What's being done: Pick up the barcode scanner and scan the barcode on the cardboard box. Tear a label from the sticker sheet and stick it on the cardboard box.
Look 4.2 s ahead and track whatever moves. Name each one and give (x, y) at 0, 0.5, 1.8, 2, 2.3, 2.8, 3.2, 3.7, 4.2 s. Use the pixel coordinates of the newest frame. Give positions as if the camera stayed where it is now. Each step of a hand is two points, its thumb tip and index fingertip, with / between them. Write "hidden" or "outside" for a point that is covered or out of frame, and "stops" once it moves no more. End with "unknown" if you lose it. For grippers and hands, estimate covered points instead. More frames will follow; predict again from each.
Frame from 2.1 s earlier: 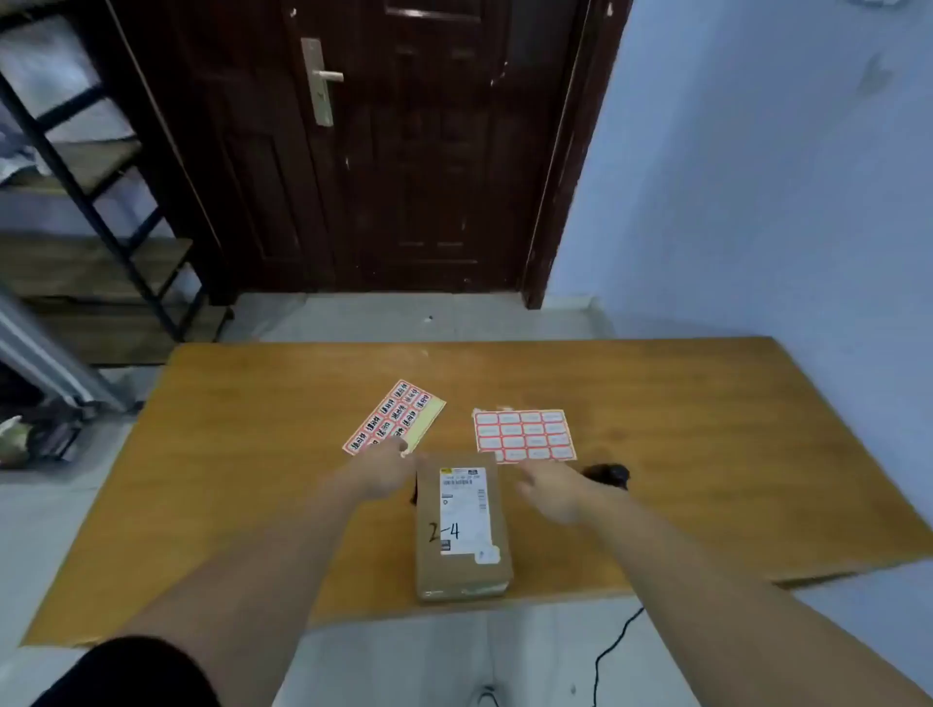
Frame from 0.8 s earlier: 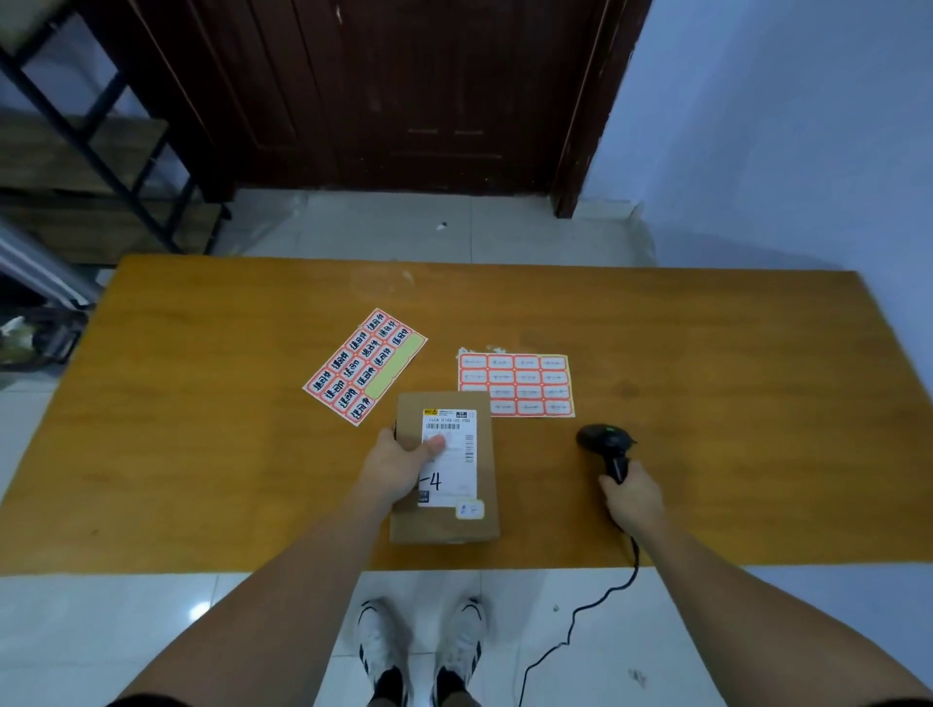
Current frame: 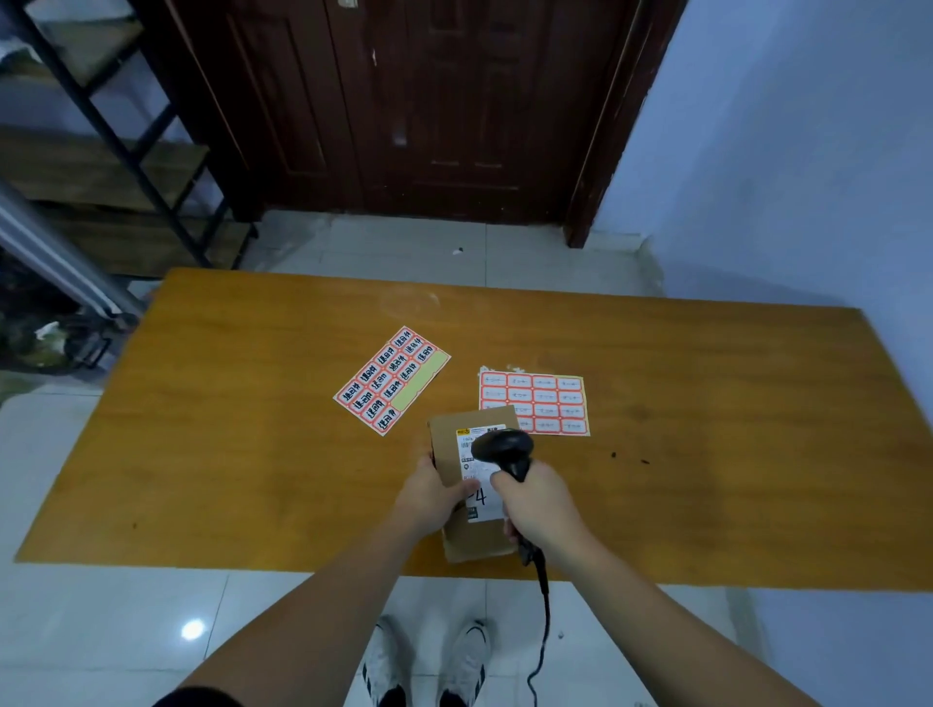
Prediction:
black handheld barcode scanner: (515, 466) (514, 456) (524, 455) (593, 437) (611, 471) (606, 485) stops
left hand: (477, 479)/(443, 453) (476, 479)/(444, 453) (477, 479)/(440, 453) (477, 480)/(443, 453) (476, 479)/(447, 450) (468, 485)/(440, 454) (469, 485)/(438, 448) (375, 436)/(359, 433) (383, 418)/(342, 394)
right hand: (496, 477)/(497, 490) (498, 470)/(499, 481) (506, 467)/(507, 477) (569, 438)/(573, 438) (592, 474)/(594, 480) (587, 487)/(594, 494) (570, 496)/(601, 489) (543, 409)/(550, 394) (416, 417)/(423, 399)

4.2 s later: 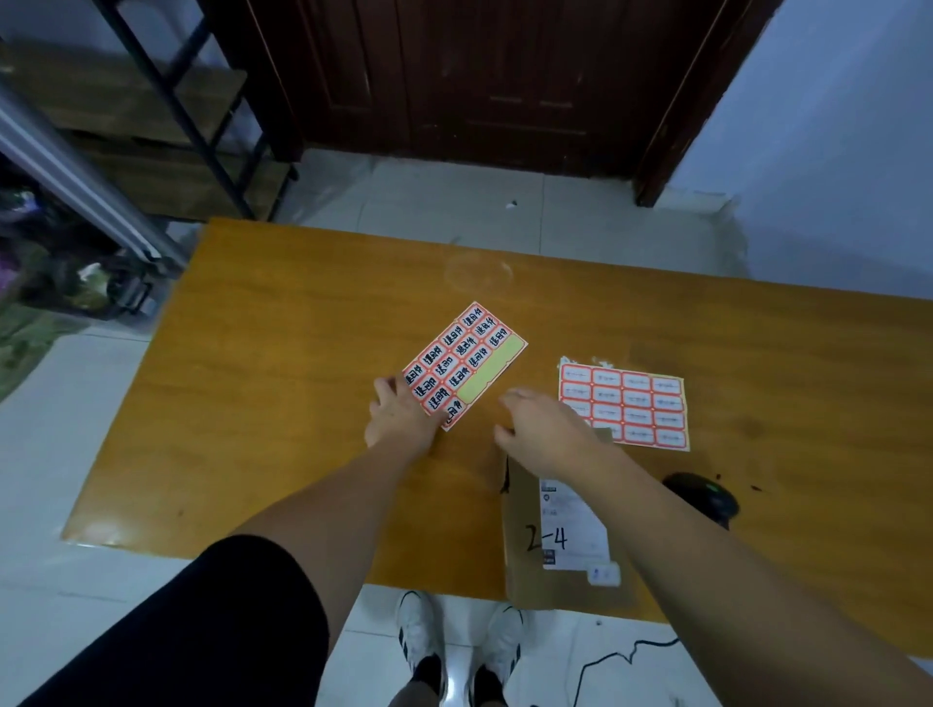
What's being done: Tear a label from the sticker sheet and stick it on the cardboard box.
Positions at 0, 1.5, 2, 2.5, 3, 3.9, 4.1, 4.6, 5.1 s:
sticker sheet with handwritten labels and yellow strip: (461, 364) (423, 405) (474, 374) (488, 382) (425, 369) (424, 361) stops
small red-bordered handwritten label: (453, 413) (449, 422) (465, 426) (490, 437) (501, 402) (593, 443) (578, 462) (576, 439) (581, 436)
left hand: (447, 412)/(400, 379) (365, 422)/(356, 404) (447, 406)/(453, 402) (479, 412)/(482, 408) (424, 393)/(426, 387) (469, 386)/(462, 377) (580, 459)/(570, 465) (578, 428)/(558, 446) (580, 422)/(563, 435)
right hand: (495, 423)/(500, 398) (433, 424)/(432, 417) (470, 426)/(490, 419) (502, 428)/(503, 423) (524, 403)/(517, 399) (619, 446)/(615, 446) (604, 462)/(602, 462) (603, 435)/(602, 442) (602, 430)/(602, 431)

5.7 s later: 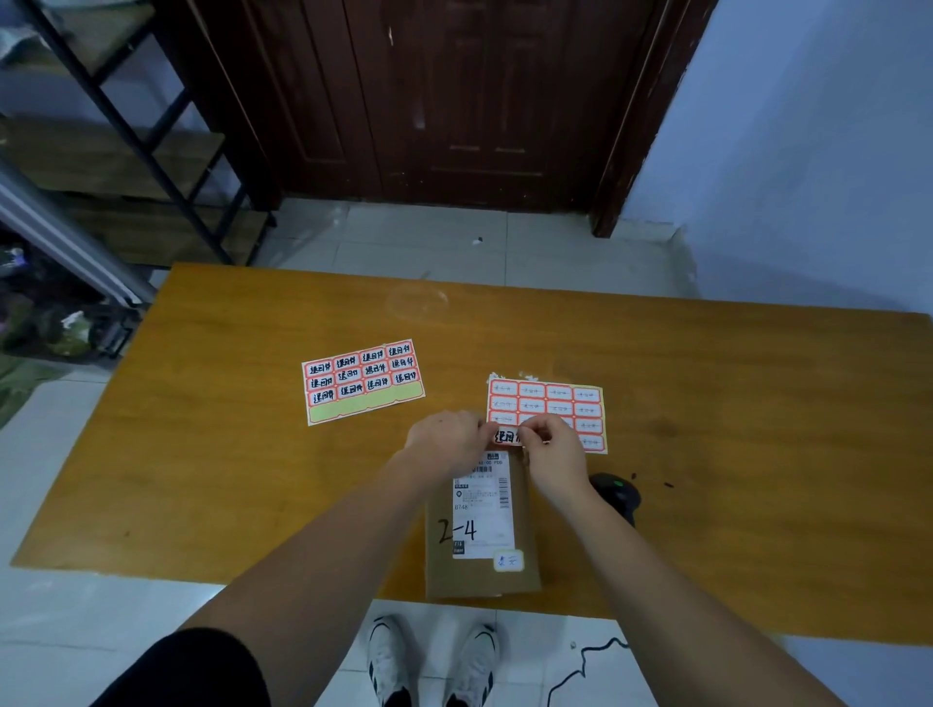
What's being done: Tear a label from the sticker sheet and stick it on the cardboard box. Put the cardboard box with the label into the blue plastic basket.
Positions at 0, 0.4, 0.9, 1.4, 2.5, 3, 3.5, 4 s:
cardboard box with shipping label: (481, 513) (481, 513) (481, 513) (481, 513) (481, 513) (478, 517) (450, 441) outside
small red-bordered handwritten label: (506, 436) (502, 442) (501, 444) (501, 444) (502, 445) (504, 446) (478, 364) outside
left hand: (496, 420)/(476, 439) (494, 427)/(482, 434) (494, 430)/(480, 418) (499, 435)/(486, 428) (482, 429)/(476, 416) (470, 532)/(443, 490) (434, 457)/(408, 416) outside
right hand: (523, 427)/(518, 429) (513, 430)/(512, 431) (510, 432)/(515, 421) (508, 427)/(511, 430) (520, 437)/(505, 441) (502, 513)/(505, 501) (469, 458)/(471, 440) outside/(25, 359)

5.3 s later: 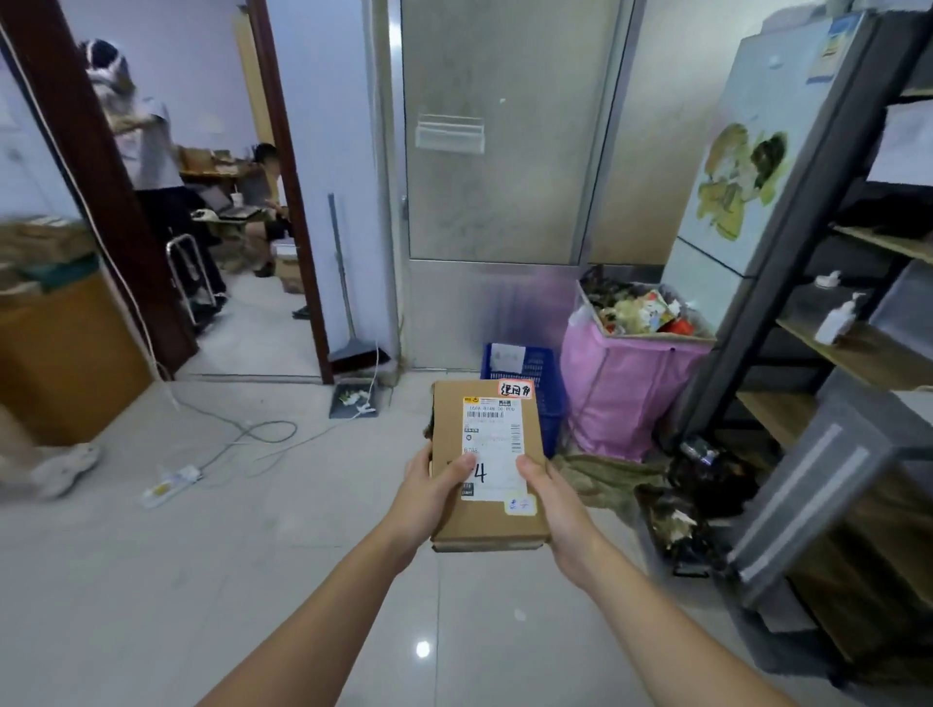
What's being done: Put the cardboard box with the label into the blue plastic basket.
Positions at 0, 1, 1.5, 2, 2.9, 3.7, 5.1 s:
cardboard box with shipping label: (488, 464) (455, 306) (427, 276) (432, 254) (462, 236) (496, 277) (499, 377)
small red-bordered handwritten label: (516, 389) (471, 274) (438, 252) (451, 240) (482, 235) (512, 281) (506, 382)
left hand: (475, 453)/(466, 442) (448, 302)/(444, 302) (420, 275)/(415, 278) (429, 255)/(428, 256) (460, 241)/(463, 247) (494, 284)/(495, 290) (494, 387)/(486, 388)
right hand: (513, 460)/(506, 447) (467, 305)/(467, 310) (437, 276)/(442, 284) (445, 263)/(449, 268) (473, 249)/(477, 256) (505, 285)/(510, 297) (506, 392)/(505, 395)

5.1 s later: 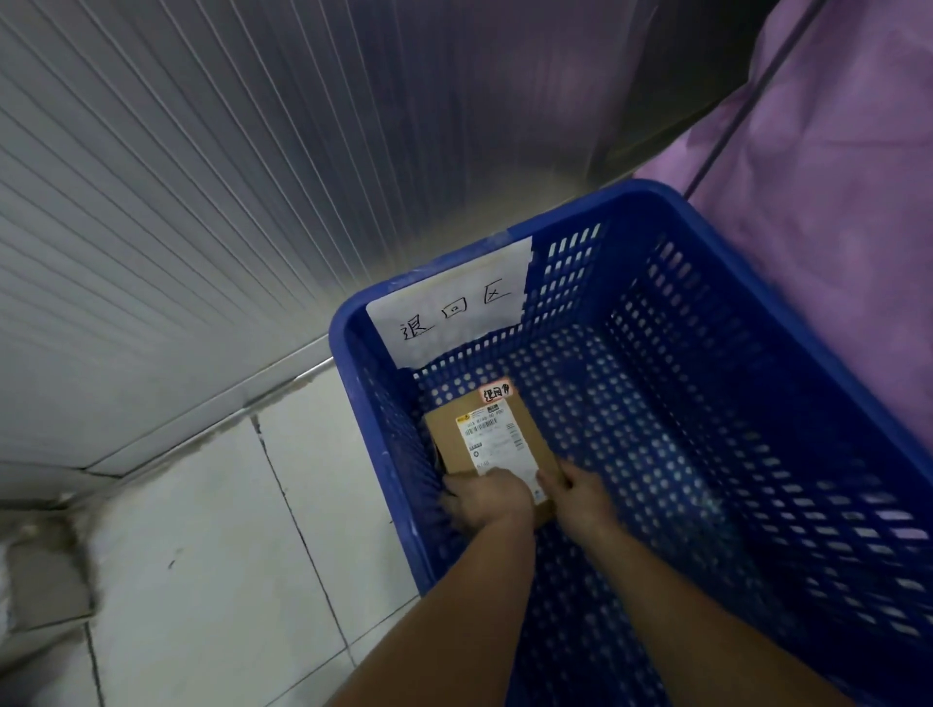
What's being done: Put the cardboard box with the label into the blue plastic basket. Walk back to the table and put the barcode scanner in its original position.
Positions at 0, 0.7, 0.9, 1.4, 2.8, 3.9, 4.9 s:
cardboard box with shipping label: (493, 452) (519, 524) (519, 524) hidden hidden hidden hidden
small red-bordered handwritten label: (496, 391) (496, 338) hidden hidden hidden hidden hidden
left hand: (483, 477)/(447, 481) (529, 390)/(506, 333) unknown
right hand: (540, 473)/(534, 467) (632, 388)/(615, 334) unknown

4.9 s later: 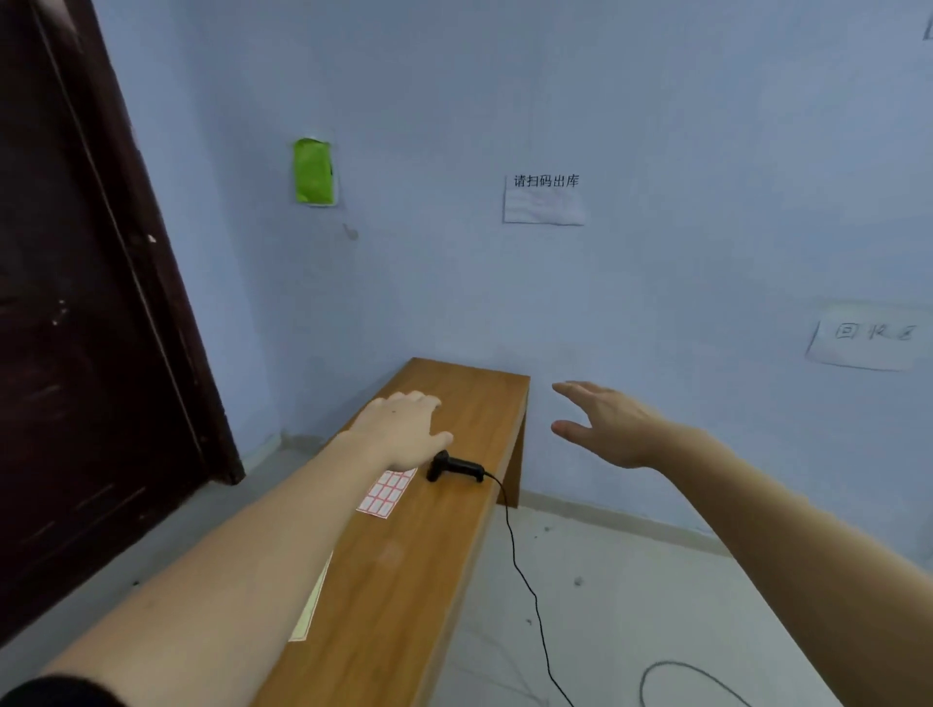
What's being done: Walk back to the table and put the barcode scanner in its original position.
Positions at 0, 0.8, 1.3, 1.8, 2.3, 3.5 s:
black handheld barcode scanner: (455, 466) (455, 466) (455, 466) (455, 466) (455, 466) (436, 474)
left hand: (451, 430)/(438, 396) (389, 355)/(365, 343) (323, 398)/(283, 390) (359, 386)/(314, 380) (394, 438)/(360, 442) (427, 525)/(398, 535)
right hand: (553, 420)/(557, 380) (433, 341)/(424, 323) (380, 352)/(357, 337) (396, 350)/(368, 334) (431, 408)/(411, 399) (446, 485)/(445, 478)

